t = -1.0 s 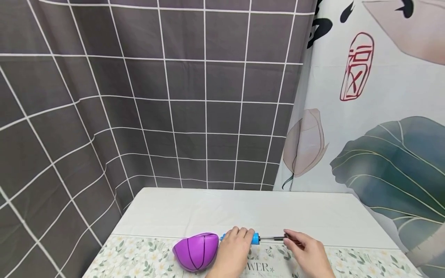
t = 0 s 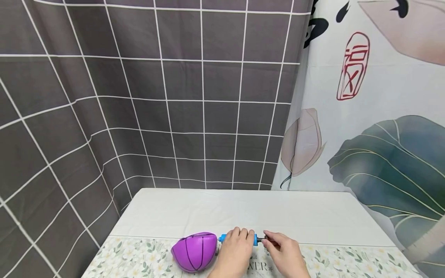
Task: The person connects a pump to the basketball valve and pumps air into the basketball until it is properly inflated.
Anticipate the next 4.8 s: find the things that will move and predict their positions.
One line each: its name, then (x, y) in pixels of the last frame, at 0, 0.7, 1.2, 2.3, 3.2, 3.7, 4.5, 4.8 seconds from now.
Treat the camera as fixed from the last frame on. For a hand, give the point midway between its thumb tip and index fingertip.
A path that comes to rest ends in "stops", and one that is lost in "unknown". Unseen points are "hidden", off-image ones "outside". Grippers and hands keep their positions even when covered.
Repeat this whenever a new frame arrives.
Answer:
right hand: (267, 238) (296, 238) (283, 237) (297, 241) (267, 240) (289, 239) (273, 239) (268, 240)

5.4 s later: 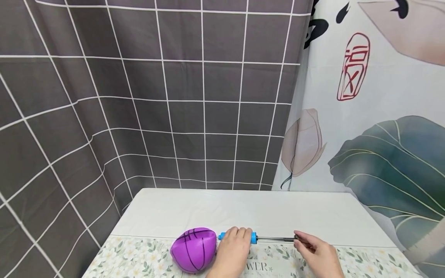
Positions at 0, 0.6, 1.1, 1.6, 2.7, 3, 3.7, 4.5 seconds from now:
blue hand pump with black plunger: (254, 238) (244, 239) (252, 240) (253, 238) (252, 239) (253, 238) (244, 240) (252, 238)
right hand: (298, 240) (268, 238) (286, 242) (294, 238) (287, 240) (297, 239) (266, 240) (297, 241)

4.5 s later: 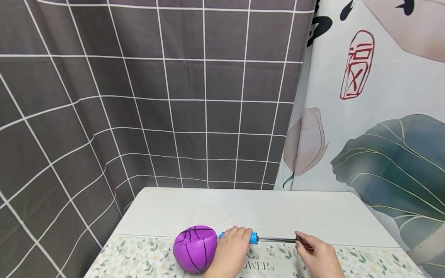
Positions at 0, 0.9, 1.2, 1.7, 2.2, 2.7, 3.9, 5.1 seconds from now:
blue hand pump with black plunger: (254, 238) (245, 239) (252, 239) (253, 238) (247, 238) (248, 239) (245, 238) (251, 237)
right hand: (299, 241) (269, 239) (287, 240) (297, 240) (274, 238) (275, 239) (270, 237) (289, 238)

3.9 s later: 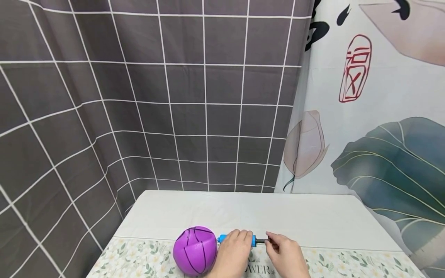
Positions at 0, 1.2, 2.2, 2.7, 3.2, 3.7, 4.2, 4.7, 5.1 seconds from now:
right hand: (270, 239) (289, 241) (289, 241) (292, 242) (265, 239) (284, 242) (293, 242) (268, 240) (274, 242)

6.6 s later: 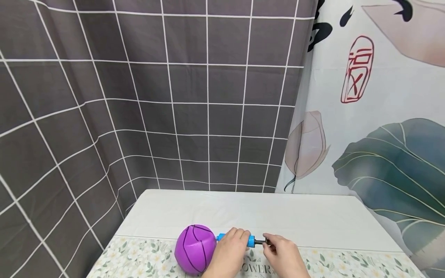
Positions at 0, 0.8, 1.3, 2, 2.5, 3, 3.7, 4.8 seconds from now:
right hand: (266, 242) (292, 242) (267, 241) (288, 243) (289, 243) (262, 240) (292, 243) (270, 244)

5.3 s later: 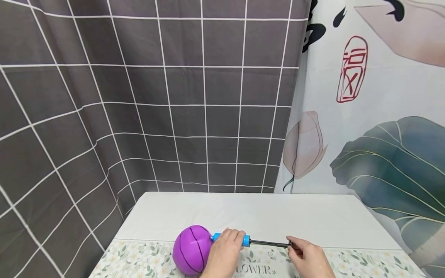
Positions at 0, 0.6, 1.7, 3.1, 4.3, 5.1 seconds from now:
right hand: (291, 245) (268, 239) (289, 245) (290, 243) (285, 240) (272, 238)

